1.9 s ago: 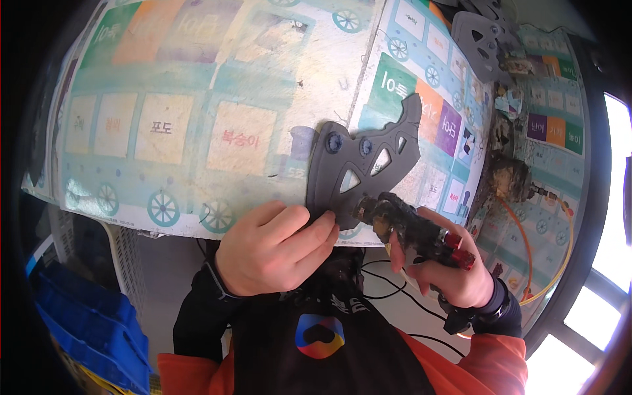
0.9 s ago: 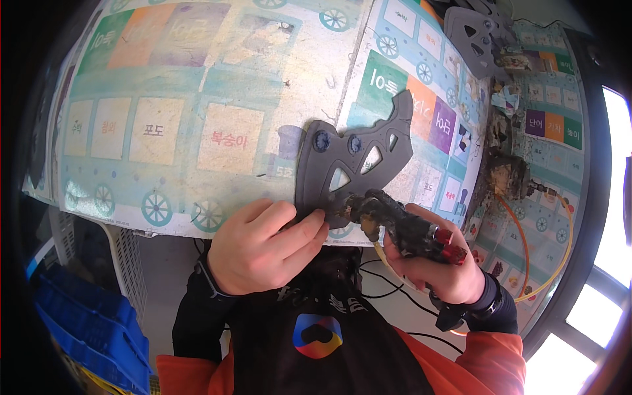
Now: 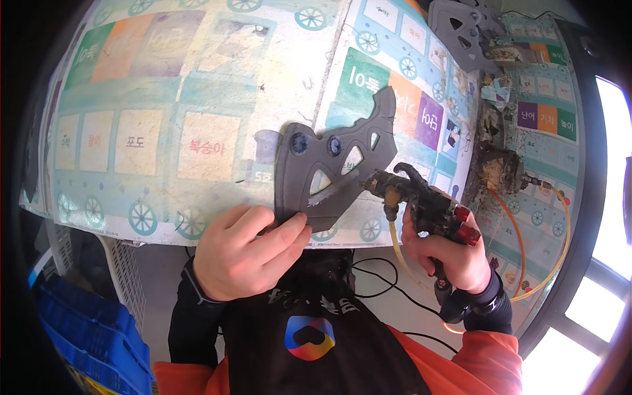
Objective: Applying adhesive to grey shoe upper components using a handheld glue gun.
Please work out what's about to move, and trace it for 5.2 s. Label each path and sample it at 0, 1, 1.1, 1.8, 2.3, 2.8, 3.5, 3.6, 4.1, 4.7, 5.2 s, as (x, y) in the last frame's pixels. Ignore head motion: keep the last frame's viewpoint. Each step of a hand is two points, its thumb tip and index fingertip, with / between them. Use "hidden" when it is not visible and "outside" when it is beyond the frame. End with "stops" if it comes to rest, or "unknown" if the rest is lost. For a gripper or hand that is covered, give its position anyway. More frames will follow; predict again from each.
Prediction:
black glue spray gun with red knobs: (427, 205) (450, 173) (448, 172) (438, 189) (429, 185) (416, 208) (399, 212) (395, 223) (397, 200) (396, 224) (492, 165)
right hand: (414, 242)/(405, 218) (434, 206)/(426, 181) (432, 207)/(424, 181) (423, 229)/(416, 201) (414, 228)/(406, 200) (402, 245)/(393, 203) (386, 255)/(377, 220) (386, 262)/(373, 227) (394, 250)/(373, 210) (394, 273)/(376, 238) (491, 199)/(490, 176)

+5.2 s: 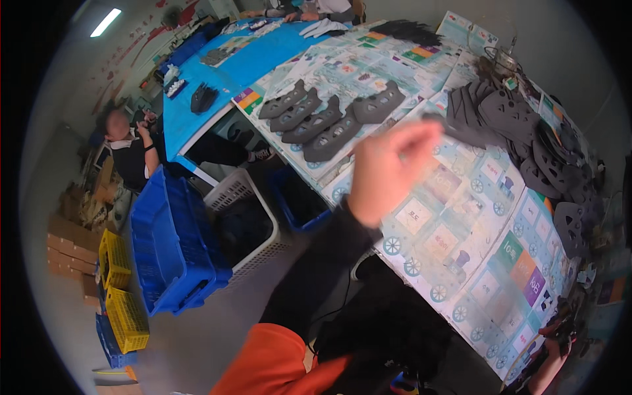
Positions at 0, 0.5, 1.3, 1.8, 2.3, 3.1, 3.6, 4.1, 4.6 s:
black glue spray gun with red knobs: (563, 324) (547, 323) hidden hidden hidden hidden (529, 370) stops
grey shoe upper with cutouts: (462, 131) (366, 83) (362, 91) stops
left hand: (431, 143)/(431, 129) (354, 97)/(340, 98) (403, 175)/(400, 154) (401, 265)/(409, 254) (392, 268)/(403, 258) (298, 257)/(323, 265) (385, 318)/(352, 239) (334, 263)/(324, 234) (342, 335)/(379, 295)
right hand: (553, 345)/(558, 329) (536, 340)/(548, 325) (533, 321)/(548, 308) (420, 328)/(418, 307) outside unknown

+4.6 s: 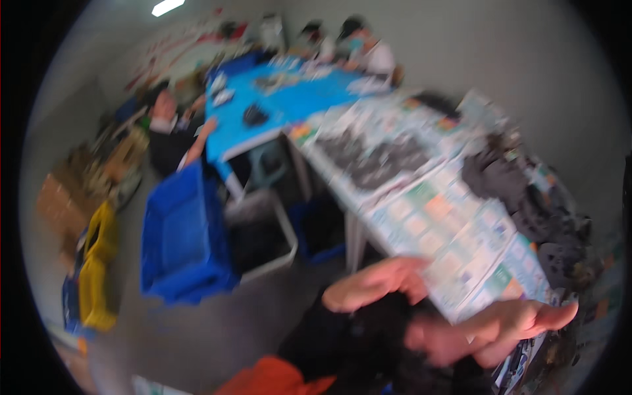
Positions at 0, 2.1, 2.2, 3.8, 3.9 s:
left hand: (398, 293)/(422, 268) (410, 296)/(414, 298) (411, 296)/(415, 298) (418, 280)/(420, 280) (419, 280)/(422, 279)
right hand: (580, 315)/(466, 336) (374, 315)/(386, 279) (383, 305)/(402, 266) (549, 226)/(549, 226) (552, 222)/(552, 221)

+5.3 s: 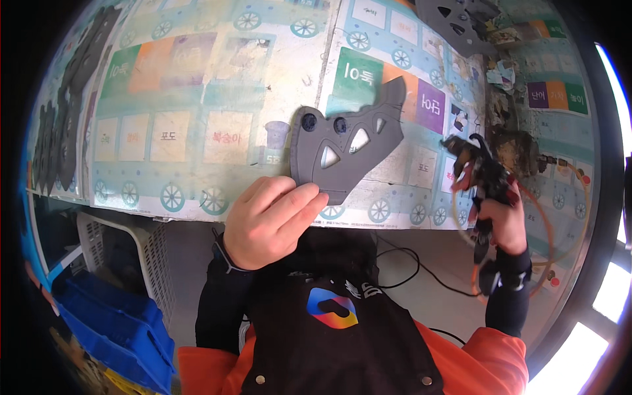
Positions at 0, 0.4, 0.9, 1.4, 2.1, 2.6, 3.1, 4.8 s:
black glue spray gun with red knobs: (486, 173) (429, 204) (420, 208) (418, 205) (437, 195) (451, 182) (464, 163) (438, 175)
left hand: (303, 207)/(318, 194) (303, 217)/(309, 209) (305, 222)/(309, 214) (307, 222)/(307, 216) (304, 218)/(313, 208) (304, 217)/(310, 208) unknown
right hand: (481, 205)/(468, 169) (411, 236)/(395, 208) (393, 239)/(384, 198) (387, 237)/(389, 187) (409, 220)/(404, 195) (426, 207)/(418, 185) (442, 191)/(434, 167) (410, 199)/(404, 179)

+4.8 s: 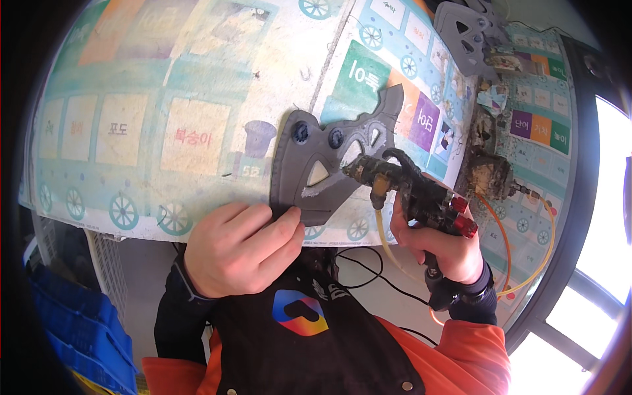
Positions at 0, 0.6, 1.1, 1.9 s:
black glue spray gun with red knobs: (418, 193) (409, 195) (391, 214) (505, 192)
right hand: (401, 228)/(396, 204) (390, 237)/(395, 178) (379, 250)/(372, 208) (495, 219)/(497, 185)

